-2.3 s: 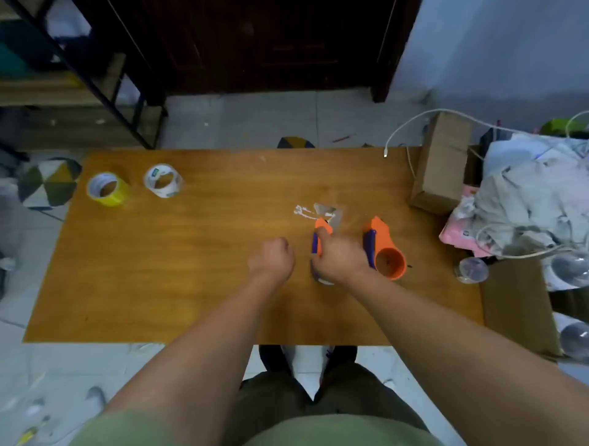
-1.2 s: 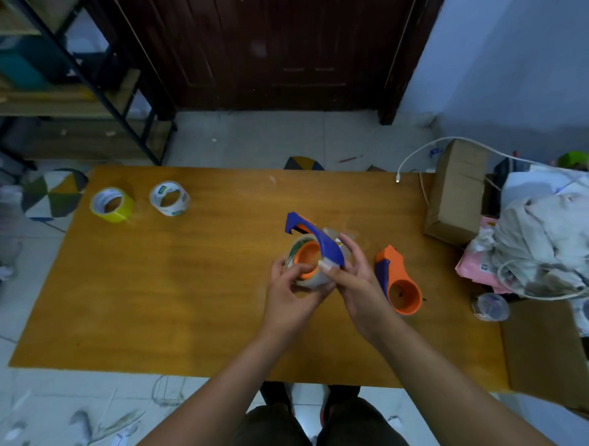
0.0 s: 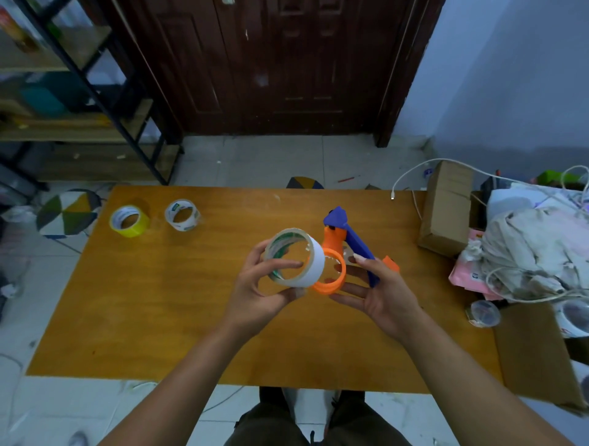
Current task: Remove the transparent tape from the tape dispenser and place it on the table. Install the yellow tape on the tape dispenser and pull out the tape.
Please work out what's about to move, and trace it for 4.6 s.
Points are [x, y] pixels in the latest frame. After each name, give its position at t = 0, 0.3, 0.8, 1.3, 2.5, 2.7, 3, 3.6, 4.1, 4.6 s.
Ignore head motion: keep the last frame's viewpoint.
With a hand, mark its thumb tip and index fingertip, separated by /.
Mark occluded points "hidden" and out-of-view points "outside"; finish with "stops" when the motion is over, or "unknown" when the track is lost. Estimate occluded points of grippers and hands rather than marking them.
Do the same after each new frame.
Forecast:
orange and blue tape dispenser: [340, 251] [336, 270] [334, 289] [334, 286] [355, 289] stops
pale tape roll with green core: [294, 258] [261, 269] [260, 272] [280, 268] [105, 248] [102, 254] [118, 259] [117, 267] stops
yellow tape roll: [129, 221] [129, 221] [129, 221] [129, 221] [129, 221] [129, 221] [129, 221] [129, 221] [128, 220] [88, 206]
left hand: [301, 293]/[299, 265] [274, 298]/[270, 280] [273, 300]/[271, 283] [290, 297]/[282, 273] [93, 265]/[94, 240] [89, 271]/[91, 245] [104, 276]/[108, 250] [104, 249]/[108, 239] [116, 222]/[115, 229] [81, 196]/[91, 197]
right hand: [353, 260]/[345, 259] [350, 277]/[344, 276] [339, 287]/[340, 292] [334, 268]/[346, 255] [114, 220]/[124, 216] [106, 221]/[117, 217] [110, 227]/[119, 224] [113, 224]/[122, 220] [117, 226]/[125, 223] [96, 196]/[106, 190]

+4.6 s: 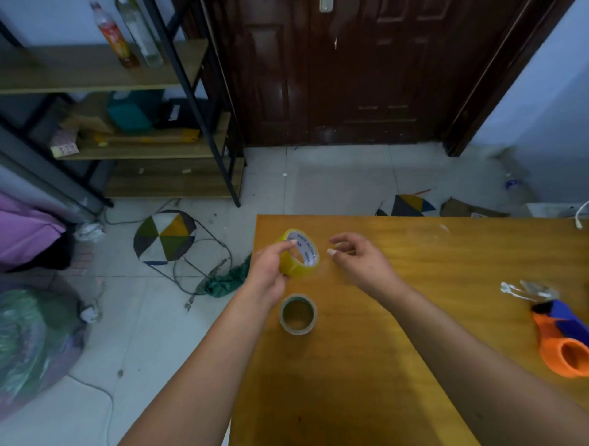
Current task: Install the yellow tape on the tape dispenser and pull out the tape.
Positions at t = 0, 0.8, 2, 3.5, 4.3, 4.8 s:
orange and blue tape dispenser: [562, 338] [562, 338] [529, 331] [567, 281] outside outside
yellow tape roll: [298, 253] [394, 256] outside outside outside outside
left hand: [296, 243]/[295, 242] [403, 258]/[390, 246] outside outside outside outside
right hand: [330, 246]/[330, 237] [461, 253]/[467, 220] outside outside outside outside

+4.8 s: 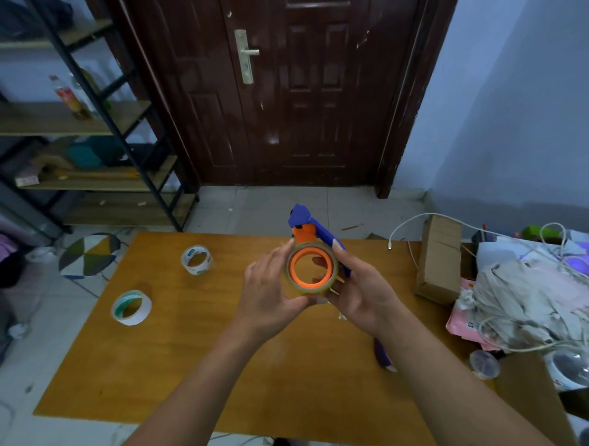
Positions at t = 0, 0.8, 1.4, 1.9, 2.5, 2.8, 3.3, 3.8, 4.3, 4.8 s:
orange and blue tape dispenser: [313, 250] [312, 241] [313, 240] [344, 228] [347, 230] [336, 230] [343, 229] [342, 226] [346, 220] [354, 206]
yellow tape roll: [311, 268] [318, 260] [322, 257] [361, 245] [360, 246] [352, 245] [359, 248] [364, 246] [367, 242] [378, 232]
left hand: [326, 296]/[294, 240] [294, 280]/[284, 243] [287, 275]/[285, 269] [243, 235]/[243, 236] [265, 282]/[254, 248] [329, 269]/[323, 254] [303, 249]/[303, 247] [302, 228]/[290, 221] [305, 227]/[290, 227] [308, 217]/[289, 219]
right hand: [337, 242]/[315, 253] [341, 239]/[317, 241] [345, 233]/[328, 228] [382, 221]/[357, 221] [380, 224]/[359, 218] [371, 218]/[347, 219] [385, 222]/[350, 232] [386, 222]/[346, 237] [386, 216]/[342, 232] [392, 205]/[348, 221]

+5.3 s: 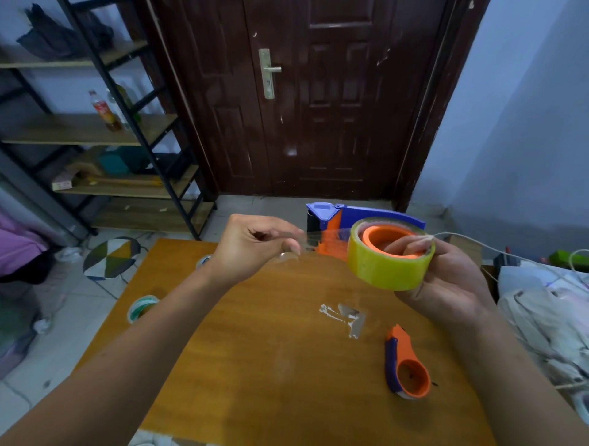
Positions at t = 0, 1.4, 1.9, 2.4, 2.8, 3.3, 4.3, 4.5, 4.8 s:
orange and blue tape dispenser: [365, 229] [339, 247] [326, 248] [335, 266] [340, 279] [334, 287] [331, 291] [337, 283] [346, 277]
yellow tape roll: [390, 254] [359, 262] [343, 266] [350, 284] [357, 296] [352, 318] [336, 343] [343, 333] [346, 322]
left hand: [301, 244]/[300, 236] [275, 247]/[265, 241] [281, 245]/[280, 240] [283, 261]/[296, 258] [292, 290]/[294, 294] [287, 241]/[290, 246] [319, 184]/[313, 181] [327, 196]/[322, 191] [338, 253]/[342, 249]
right hand: [400, 231]/[356, 243] [373, 229]/[345, 229] [350, 239]/[342, 226] [361, 254]/[352, 232] [359, 261]/[358, 243] [338, 288]/[349, 252] [327, 305]/[363, 257] [333, 295]/[369, 251] [339, 282]/[375, 242]

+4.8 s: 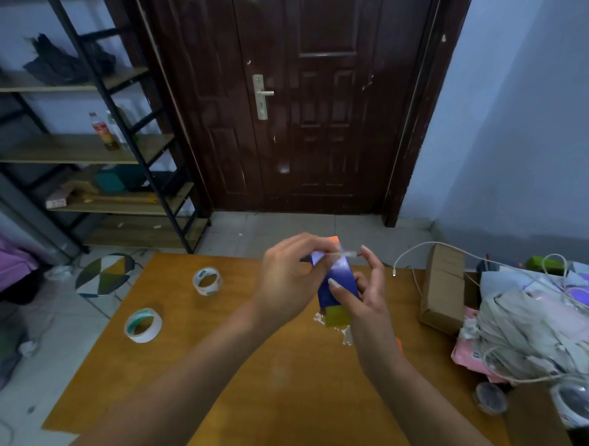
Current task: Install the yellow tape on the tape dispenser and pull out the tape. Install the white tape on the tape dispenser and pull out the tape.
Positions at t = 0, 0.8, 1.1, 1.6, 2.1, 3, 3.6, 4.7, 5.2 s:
orange and blue tape dispenser: [336, 276] [330, 275] [339, 272] [354, 308] [350, 329] [344, 336] [353, 347] stops
orange and blue tape dispenser: [399, 346] [399, 346] [399, 346] [399, 346] [399, 346] [399, 346] [403, 341] [406, 338] [407, 293]
yellow tape roll: [337, 315] [339, 321] [339, 313] [355, 334] [365, 348] [360, 356] [349, 369] stops
white tape roll with printed core: [399, 394] [399, 394] [399, 394] [399, 394] [399, 394] [399, 394] hidden [386, 366] [389, 312]
left hand: [329, 255]/[332, 251] [330, 305]/[329, 291] [323, 315]/[325, 307] [333, 319]/[337, 316] [329, 357]/[331, 353] [327, 370]/[321, 357] [321, 393]/[311, 376] [363, 357]/[368, 357] [386, 316]/[379, 298]
right hand: [330, 280]/[361, 245] [341, 280]/[359, 250] [341, 278]/[368, 246] [338, 322]/[361, 280] [338, 358]/[341, 311] [340, 368]/[350, 327] [371, 367]/[381, 334] [379, 364]/[390, 331] [388, 300]/[404, 276]

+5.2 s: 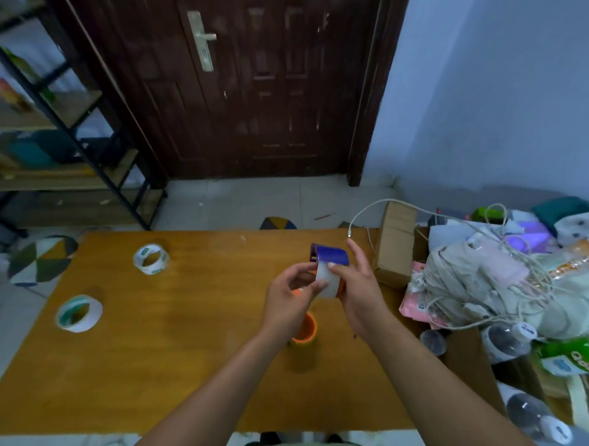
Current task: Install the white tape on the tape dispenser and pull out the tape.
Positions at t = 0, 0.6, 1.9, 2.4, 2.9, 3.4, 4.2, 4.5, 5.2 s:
orange and blue tape dispenser: [331, 262] [321, 231] [333, 271] [342, 311] [338, 316] [337, 316] [344, 315] stops
white tape roll with printed core: [327, 280] [302, 249] [288, 248] [296, 283] [282, 300] [261, 307] [114, 292] [90, 305] [127, 311]
left hand: [326, 282]/[319, 265] [284, 265]/[304, 251] [275, 275]/[283, 259] [285, 306]/[293, 290] [271, 324]/[281, 304] [252, 330]/[261, 309] [113, 313]/[126, 296] [93, 322]/[108, 310] [131, 330]/[139, 321]
right hand: [330, 265]/[348, 239] [330, 246]/[320, 239] [340, 276]/[334, 273] [345, 311]/[341, 310] [349, 315]/[358, 311] [341, 302]/[346, 291] [160, 288]/[161, 285] [116, 292]/[118, 290] [125, 294]/[126, 294]

